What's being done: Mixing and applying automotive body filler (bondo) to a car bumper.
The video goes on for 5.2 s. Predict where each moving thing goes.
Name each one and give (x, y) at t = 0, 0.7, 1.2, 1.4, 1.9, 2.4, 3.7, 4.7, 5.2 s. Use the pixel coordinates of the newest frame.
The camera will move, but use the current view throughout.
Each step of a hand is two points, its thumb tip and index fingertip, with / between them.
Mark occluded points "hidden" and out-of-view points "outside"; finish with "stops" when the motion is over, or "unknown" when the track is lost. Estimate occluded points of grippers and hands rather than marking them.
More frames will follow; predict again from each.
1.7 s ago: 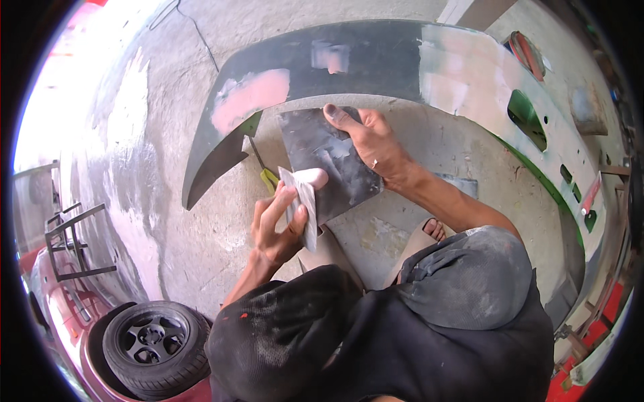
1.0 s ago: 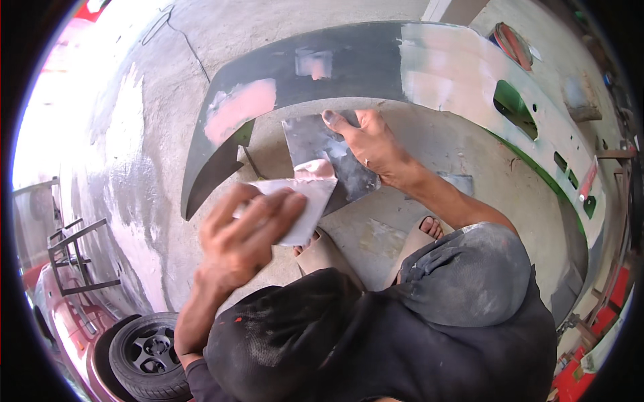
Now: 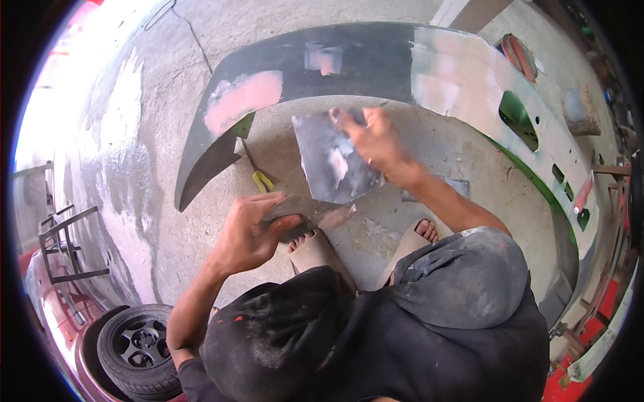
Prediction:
dark metal mixing plate: (339, 157) (335, 150) (334, 160) (337, 162) (331, 165) (326, 162) (337, 154) stops
flat filler spreader: (307, 214) (292, 202) (281, 192) (293, 193) (287, 218) (293, 209) (299, 188) (247, 168) (304, 193)
blob of pink body filler: (338, 216) (313, 165) (312, 180) (324, 182) (327, 216) (304, 172) (331, 183) (319, 162) (338, 182)
left hand: (284, 222)/(295, 212) (282, 208)/(286, 189) (275, 194)/(276, 185) (285, 187)/(287, 184) (279, 206)/(283, 205) (291, 217)/(298, 202) (282, 193)/(287, 185) (230, 176)/(232, 164) (297, 194)/(300, 191)
right hand: (331, 117)/(352, 142) (333, 94)/(330, 106) (331, 115)/(340, 142) (330, 123)/(330, 137) (323, 131)/(322, 146) (322, 108)/(317, 120) (328, 113)/(336, 132) (340, 91)/(336, 108) (334, 113)/(341, 134)

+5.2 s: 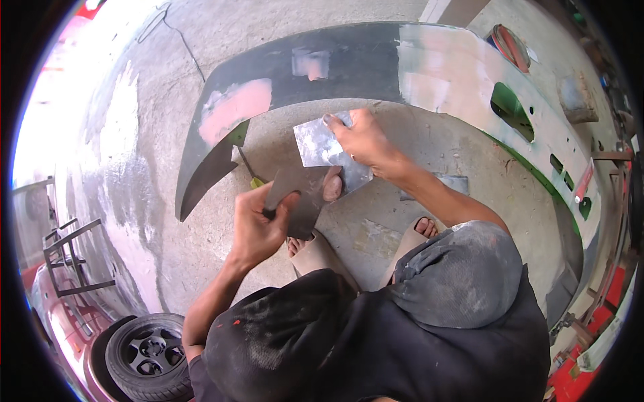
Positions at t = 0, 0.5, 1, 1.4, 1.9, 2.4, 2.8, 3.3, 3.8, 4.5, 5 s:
dark metal mixing plate: (334, 154) (313, 158) (320, 153) (324, 152) (318, 157) (327, 161) (320, 151) (328, 152) (330, 159) (316, 155) (329, 147)
flat filler spreader: (299, 198) (277, 209) (272, 198) (268, 189) (276, 190) (301, 210) (292, 204) (239, 183) (288, 198) (285, 205) (259, 199)
blob of pink body filler: (332, 185) (302, 169) (298, 158) (300, 159) (304, 172) (329, 203) (309, 168) (306, 169) (318, 186) (301, 171) (306, 160)
left hand: (292, 199)/(295, 196) (273, 219)/(273, 201) (276, 208)/(274, 189) (260, 196)/(270, 175) (256, 205)/(283, 176) (292, 217)/(301, 201) (297, 219)/(304, 200) (234, 187)/(232, 174) (285, 203)/(289, 196) (295, 216)/(293, 202) (256, 204)/(269, 184)
right hand: (326, 116)/(334, 137) (307, 114)/(305, 128) (318, 99)/(313, 118) (324, 96)/(319, 113) (311, 114)/(325, 133) (316, 127)/(337, 149) (315, 101)/(309, 116) (324, 99)/(325, 123) (326, 119)/(325, 135) (316, 110)/(308, 127) (330, 99)/(326, 118)

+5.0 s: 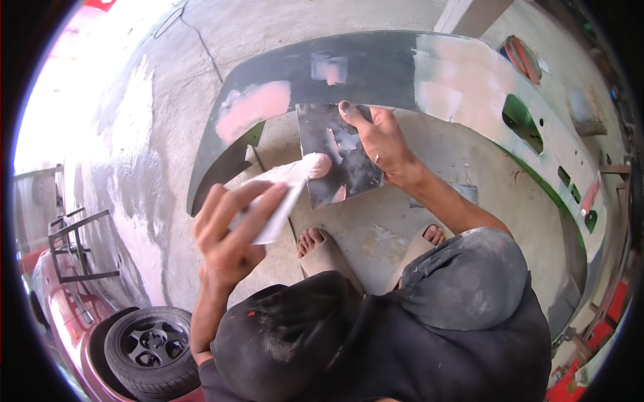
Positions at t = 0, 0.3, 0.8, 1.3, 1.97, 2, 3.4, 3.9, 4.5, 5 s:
dark metal mixing plate: (339, 153) (333, 158) (330, 169) (329, 167) (329, 167) (327, 170) (338, 169) (328, 167) (333, 158) (329, 172)
flat filler spreader: (270, 201) (283, 197) (295, 188) (262, 210) (260, 172) (279, 166) (276, 213) (297, 209) (293, 211) (291, 191)
blob of pink body filler: (317, 165) (320, 180) (324, 194) (299, 183) (309, 188) (309, 191) (305, 192) (307, 181) (318, 176) (318, 193)
left hand: (267, 206)/(280, 187) (275, 217)/(297, 191) (288, 198)/(305, 180) (272, 225)/(274, 204) (257, 187)/(265, 165) (262, 181)/(275, 157) (262, 206)/(273, 204) (300, 216)/(301, 202) (283, 227)/(315, 207) (270, 208)/(296, 182)
right hand: (341, 105)/(337, 124) (333, 109)/(345, 137) (322, 124)/(347, 152) (324, 120)/(324, 140) (324, 112)/(324, 134) (318, 116)/(321, 139) (342, 130)/(340, 144) (328, 112)/(324, 133) (329, 115)/(329, 132) (322, 123)/(340, 149)

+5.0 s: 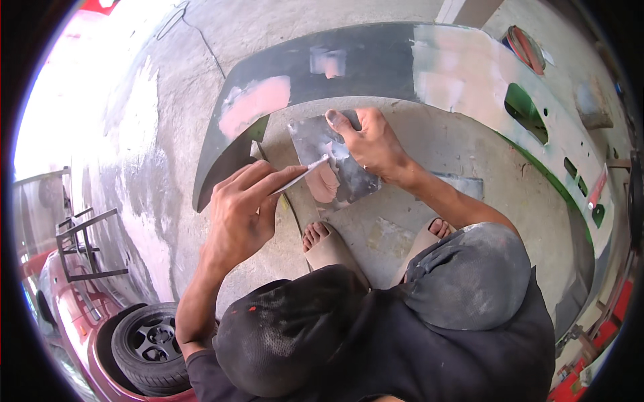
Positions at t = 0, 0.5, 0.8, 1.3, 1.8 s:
dark metal mixing plate: (334, 161) (339, 153) (339, 148) (343, 144) (333, 159)
flat filler spreader: (295, 179) (285, 190) (306, 199) (292, 190) (280, 172)
blob of pink body filler: (322, 182) (318, 169) (319, 163) (322, 156) (320, 175)
left hand: (274, 196)/(300, 169) (273, 207)/(277, 181) (312, 211)/(324, 200) (283, 204)/(307, 180) (267, 183)/(281, 162)
right hand: (327, 113)/(345, 139) (336, 111)/(338, 130) (337, 94)/(330, 115) (341, 98)/(345, 124) (328, 109)/(352, 136)

